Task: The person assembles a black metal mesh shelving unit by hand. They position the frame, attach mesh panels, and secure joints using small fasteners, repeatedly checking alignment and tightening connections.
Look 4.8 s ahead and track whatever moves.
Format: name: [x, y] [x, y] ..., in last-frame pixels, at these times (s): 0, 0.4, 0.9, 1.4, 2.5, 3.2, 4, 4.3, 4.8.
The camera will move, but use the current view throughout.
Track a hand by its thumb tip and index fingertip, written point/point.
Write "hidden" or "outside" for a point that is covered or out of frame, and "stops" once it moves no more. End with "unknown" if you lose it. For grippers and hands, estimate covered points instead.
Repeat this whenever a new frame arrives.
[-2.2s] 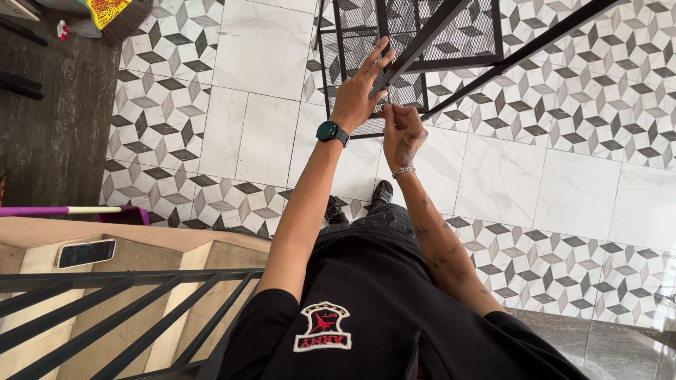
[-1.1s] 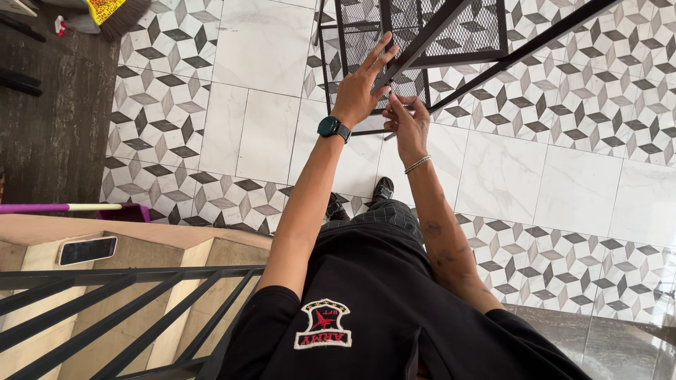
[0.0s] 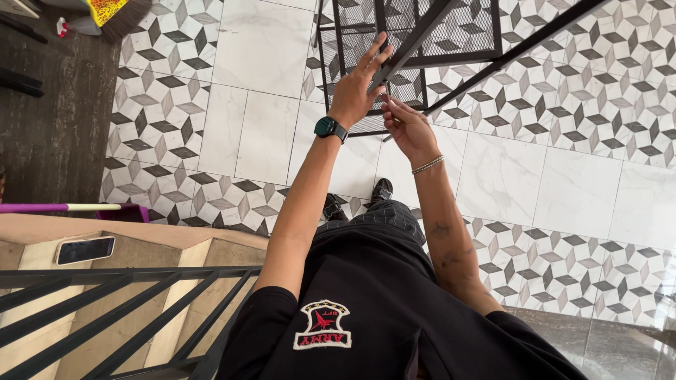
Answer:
right hand: [392, 102]/[385, 97] [389, 106]/[387, 100] [391, 107]/[385, 98] [386, 104]/[386, 92] [381, 111]/[386, 95] [390, 103]/[387, 92] [382, 109]/[386, 95] stops

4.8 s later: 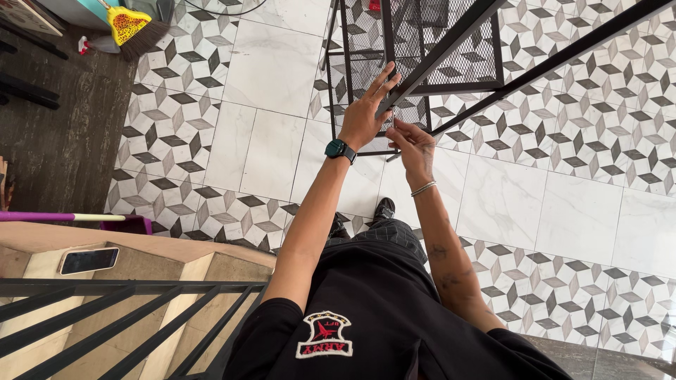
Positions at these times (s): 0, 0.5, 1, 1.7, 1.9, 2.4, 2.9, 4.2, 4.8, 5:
right hand: [391, 130]/[393, 120] [389, 130]/[391, 129] [391, 127]/[387, 128] [382, 136]/[393, 122] [381, 138]/[392, 125] [383, 134]/[393, 128] [382, 135]/[392, 123] [412, 126]/[413, 122] [431, 138]/[438, 128] [455, 139]/[463, 128]

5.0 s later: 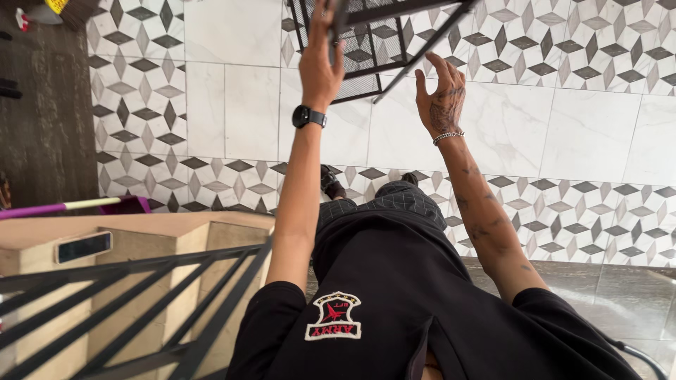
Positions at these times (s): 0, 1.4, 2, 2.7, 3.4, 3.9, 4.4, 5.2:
small metal hex key: hidden [380, 96] [380, 96] [380, 96] [380, 96] [380, 99] [397, 108] [471, 126]
left hand: [340, 38]/[329, 7] [429, 127]/[411, 107] [434, 115]/[422, 104] [395, 116]/[382, 105] [399, 129]/[387, 114] [397, 127]/[388, 115] [400, 126]/[391, 119] [461, 128]/[456, 121]
right hand: [419, 71]/[427, 55] [479, 96]/[493, 68] [453, 94]/[456, 76] [388, 98]/[384, 90] [383, 100]/[379, 93] [380, 100]/[380, 98] [393, 107]/[392, 107] [473, 125]/[468, 123]

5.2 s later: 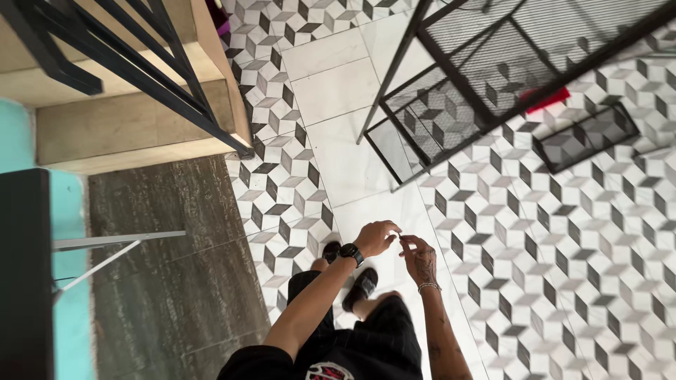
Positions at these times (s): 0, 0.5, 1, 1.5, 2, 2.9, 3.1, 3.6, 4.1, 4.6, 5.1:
small metal hex key: [398, 235] [401, 255] [344, 207] [323, 143] [364, 85] [390, 25] [389, 23] [386, 14] [383, 16] [384, 19] [388, 19]
left hand: [394, 236]/[399, 230] [396, 248]/[396, 245] [342, 204]/[345, 202] [319, 140]/[323, 142] [357, 88]/[361, 87] [392, 62]/[434, 5] [398, 65]/[438, 19] [398, 64]/[437, 18] [400, 67]/[437, 24] [400, 66]/[438, 21] [400, 67]/[438, 19]
right hand: [401, 242]/[401, 239] [405, 258]/[403, 253] [351, 218]/[353, 211] [389, 150]/[402, 105] [383, 106]/[404, 93] [386, 58]/[392, 57] [388, 54]/[394, 54] [386, 45]/[388, 45] [386, 45]/[385, 48] [388, 47]/[386, 52] [389, 47]/[390, 51]

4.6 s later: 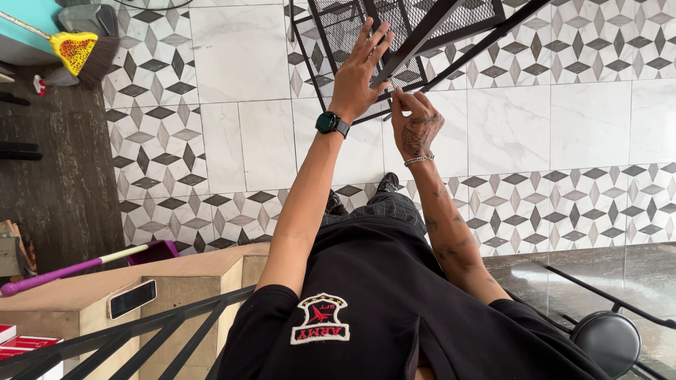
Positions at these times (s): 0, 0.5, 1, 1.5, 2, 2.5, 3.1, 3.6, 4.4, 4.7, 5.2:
small metal hex key: [393, 90] [390, 85] [393, 88] [393, 91] [392, 90] [395, 92] [488, 82] [511, 49] [515, 46] [514, 48] [508, 47]
left hand: [393, 85]/[396, 34] [398, 85]/[394, 34] [393, 85]/[395, 36] [392, 83]/[395, 36] [390, 81]/[394, 34] [393, 82]/[395, 37] [411, 105]/[413, 84] [491, 47]/outside [503, 40]/outside [514, 38]/outside [506, 35]/outside
right hand: [394, 92]/[396, 95] [390, 91]/[394, 91] [392, 99]/[396, 87] [392, 94]/[394, 96] [392, 92]/[391, 97] [393, 98]/[394, 97] [486, 91]/[486, 88] [514, 59]/[516, 59] [515, 53]/[519, 54] [511, 52]/[514, 56] [505, 50]/[508, 56]

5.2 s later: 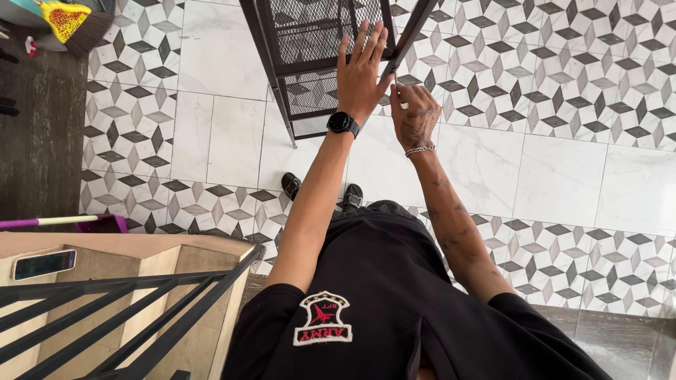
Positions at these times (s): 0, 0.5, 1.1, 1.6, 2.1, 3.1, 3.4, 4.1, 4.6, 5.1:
right hand: [393, 85]/[396, 92] [391, 88]/[394, 88] [393, 95]/[402, 102] [392, 90]/[400, 105] [393, 88]/[400, 111] [394, 82]/[398, 84] [392, 81]/[395, 83] [388, 93]/[393, 79] [394, 87]/[400, 96] [393, 85]/[389, 90]

